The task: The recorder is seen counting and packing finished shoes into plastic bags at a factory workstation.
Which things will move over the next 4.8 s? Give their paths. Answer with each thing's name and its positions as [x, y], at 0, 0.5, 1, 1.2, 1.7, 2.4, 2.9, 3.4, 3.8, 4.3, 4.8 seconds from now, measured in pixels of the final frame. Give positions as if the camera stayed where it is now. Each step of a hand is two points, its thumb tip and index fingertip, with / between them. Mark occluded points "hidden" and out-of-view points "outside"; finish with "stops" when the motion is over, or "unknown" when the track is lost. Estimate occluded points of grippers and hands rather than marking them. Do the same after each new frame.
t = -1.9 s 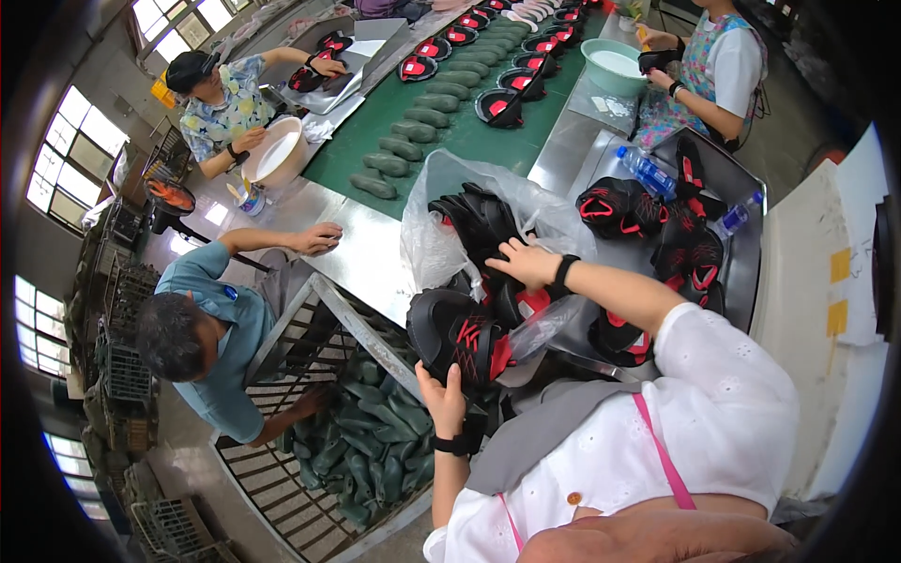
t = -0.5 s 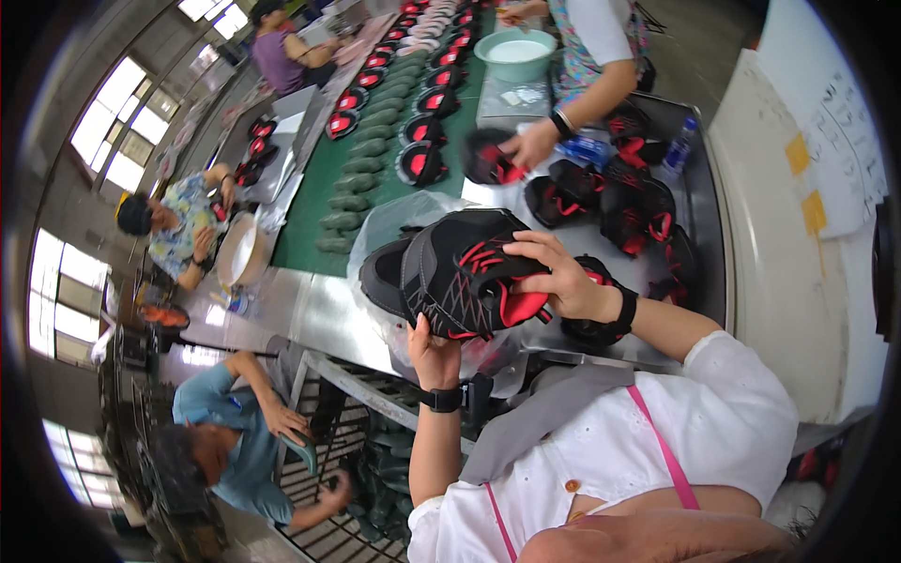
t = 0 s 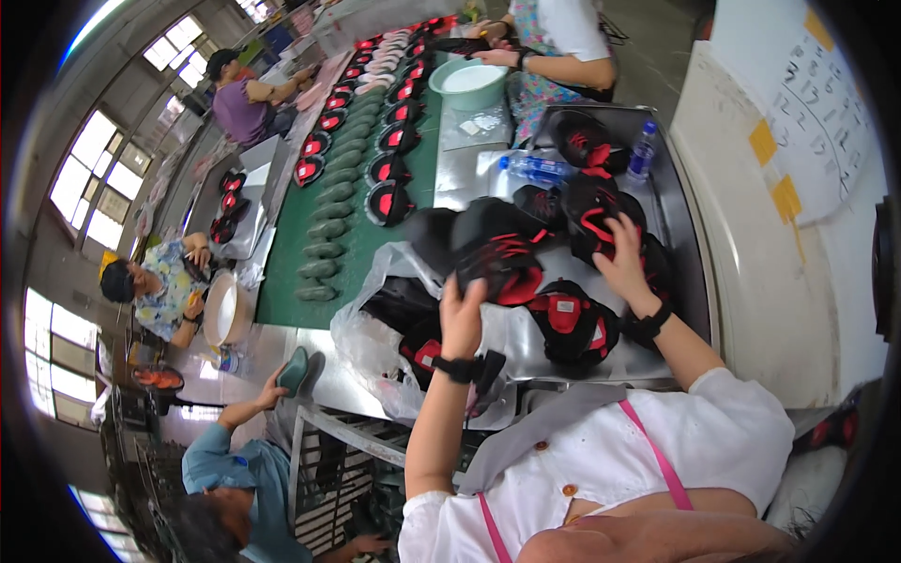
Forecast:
clear plastic bag: [394, 335] [394, 335] [405, 332] [419, 333] [411, 359] stops
black and red shoe upper: [490, 251] [323, 233] [254, 271] [254, 271] [254, 271] [254, 271] [254, 271] [254, 271] [254, 271] hidden hidden
bunch of black and red shoe uppers: [425, 352] [425, 352] [425, 352] [425, 352] [399, 382] [402, 393] [423, 385] [460, 335] [437, 336] [452, 291] [419, 429]
left hand: [481, 281]/[476, 260] [303, 251]/[286, 237] [441, 360]/[447, 341] [459, 413]/[438, 371] [432, 425]/[417, 406] [432, 419]/[423, 400] [447, 407]/[438, 397] [476, 391]/[474, 387] [484, 394]/[484, 389] [468, 394]/[456, 355] [396, 440]/[389, 414]
right hand: [602, 254]/[611, 222] [573, 288]/[568, 267] [455, 338]/[447, 338] [506, 376]/[491, 358] [437, 382]/[427, 385] [444, 372]/[426, 375] [455, 353]/[441, 344] [480, 294]/[464, 273] [472, 285]/[459, 271] [471, 288]/[470, 261] [481, 379]/[465, 364]

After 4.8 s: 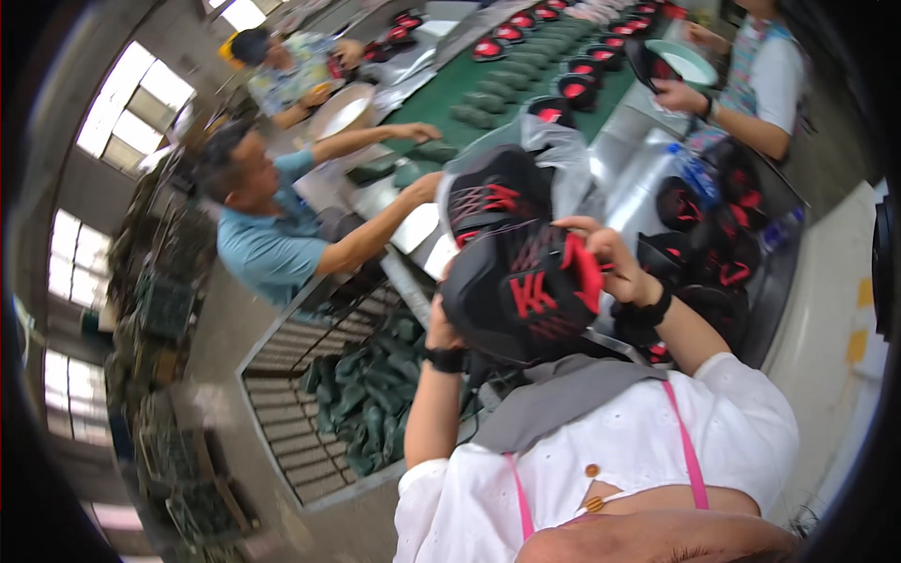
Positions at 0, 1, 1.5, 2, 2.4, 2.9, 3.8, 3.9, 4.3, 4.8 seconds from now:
bunch of black and red shoe uppers: [518, 281] [653, 195] [628, 185] [698, 211] [647, 173] stops
black and red shoe upper: [496, 197] [608, 260] [629, 254] [641, 212] [663, 211] [427, 77] [446, 92] stops
black and red shoe upper: hidden hidden hidden hidden [502, 240] [502, 240] [486, 266] [478, 268] [500, 259] [529, 279]
black and red shoe upper: hidden hidden hidden hidden [518, 242] [518, 242] [520, 277] [516, 280] [565, 254] [585, 293]
left hand: [462, 292]/[471, 268] [498, 257]/[512, 235] [542, 256]/[545, 227] [590, 221]/[591, 200] [633, 248]/[622, 212] [434, 107]/[429, 112] [485, 307]/[492, 303] [484, 304]/[489, 301] [470, 296]/[475, 285] [520, 317]/[519, 303]
right hand: [596, 277]/[593, 255] [676, 207]/[659, 192] [666, 198]/[646, 188] [711, 230]/[715, 215] [679, 234]/[667, 228] [591, 239]/[585, 226] [546, 284]/[532, 275] [548, 288]/[538, 276] [596, 276]/[590, 266] [613, 308]/[610, 299]

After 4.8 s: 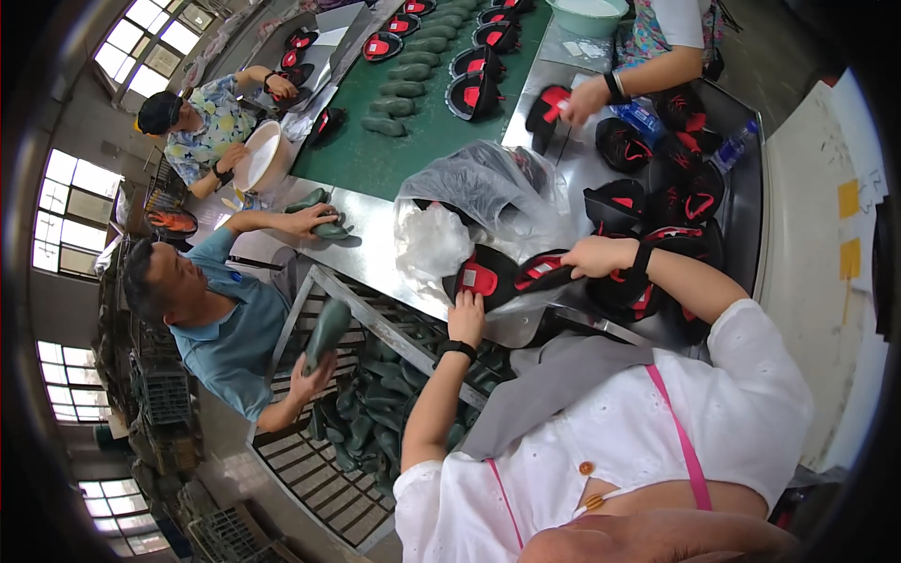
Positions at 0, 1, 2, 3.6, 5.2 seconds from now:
clear plastic bag: [486, 218] [486, 218] [489, 240] [492, 250] [519, 263]
black and red shoe upper: [480, 277] [441, 269] hidden [354, 110] [354, 110]
black and red shoe upper: [543, 270] [545, 254] [650, 171] [640, 160] [640, 160]
stack of black and red shoe uppers: [458, 211] [458, 211] [458, 211] [487, 211] [496, 178]
left hand: [485, 311]/[481, 298] [406, 283]/[417, 269] [543, 347]/[530, 344] [486, 241]/[468, 232] [570, 296]/[577, 280]
right hand: [577, 279]/[571, 269] [577, 242]/[566, 234] [696, 146]/[673, 141] [524, 193]/[515, 176] [529, 171]/[526, 150]

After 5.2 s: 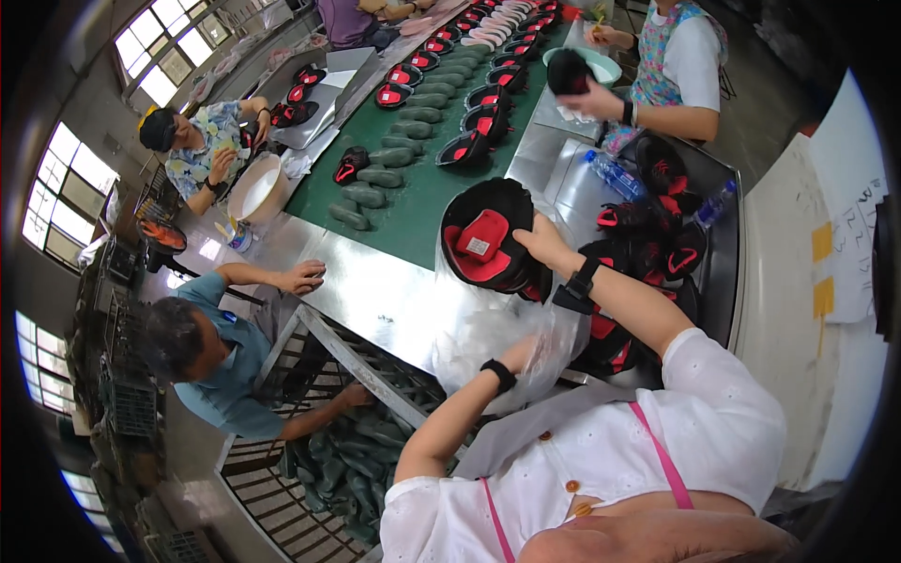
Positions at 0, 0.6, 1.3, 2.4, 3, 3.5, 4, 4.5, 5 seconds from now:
clear plastic bag: [507, 317] [494, 291] [494, 291] [494, 291] [494, 291] [494, 291] [494, 291] [472, 297] [486, 306]
stack of black and red shoe uppers: [489, 235] [468, 272] [431, 289] [469, 333] [572, 240] [677, 246] [447, 192] [326, 149] [318, 175]
stack of black and red shoe uppers: [535, 286] [535, 286] [535, 286] [535, 286] [535, 286] [535, 286] [535, 286] [535, 286] [518, 278]
left hand: [551, 351]/[558, 335] [485, 273]/[453, 274] [400, 320]/[406, 298] [423, 343]/[419, 307] [505, 252]/[518, 246] [589, 221]/[598, 218] [414, 197]/[420, 191] [421, 214]/[425, 216] [498, 283]/[482, 264]
right hand: [519, 230]/[518, 210] [501, 282]/[486, 250] [486, 304]/[468, 255] [537, 347]/[540, 335] [603, 324]/[612, 316] [675, 282]/[664, 263] [563, 238]/[556, 225] [491, 310]/[478, 292] [551, 268]/[559, 246]

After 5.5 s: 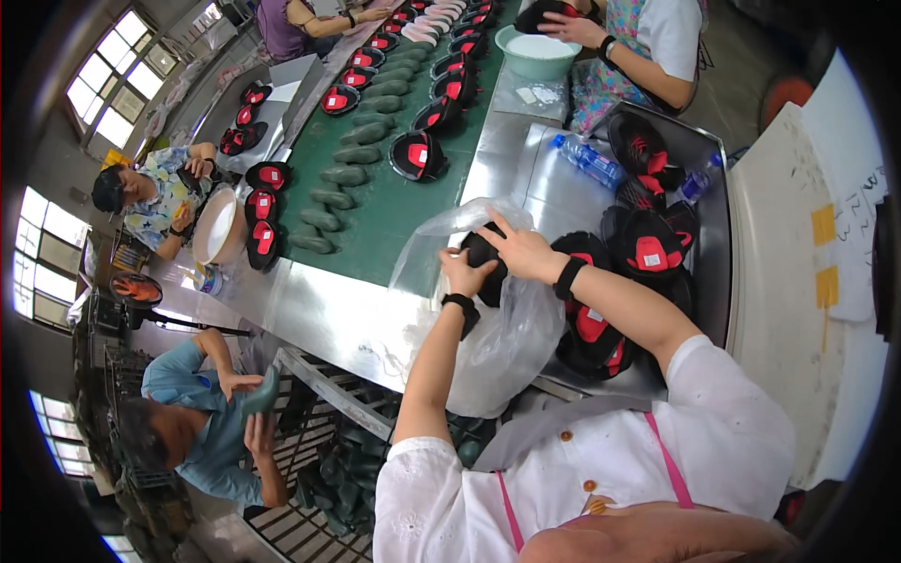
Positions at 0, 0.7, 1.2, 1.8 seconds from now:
clear plastic bag: [479, 310] [491, 324] [494, 390] [494, 390]
stack of black and red shoe uppers: [483, 265] [422, 274] [463, 328] [505, 357]
left hand: [493, 263]/[469, 255] [385, 287]/[372, 272] [397, 308]/[387, 290] [457, 360]/[450, 331]
right hand: [509, 257]/[483, 230] [553, 249]/[536, 238] [516, 315]/[513, 243] [537, 344]/[517, 301]

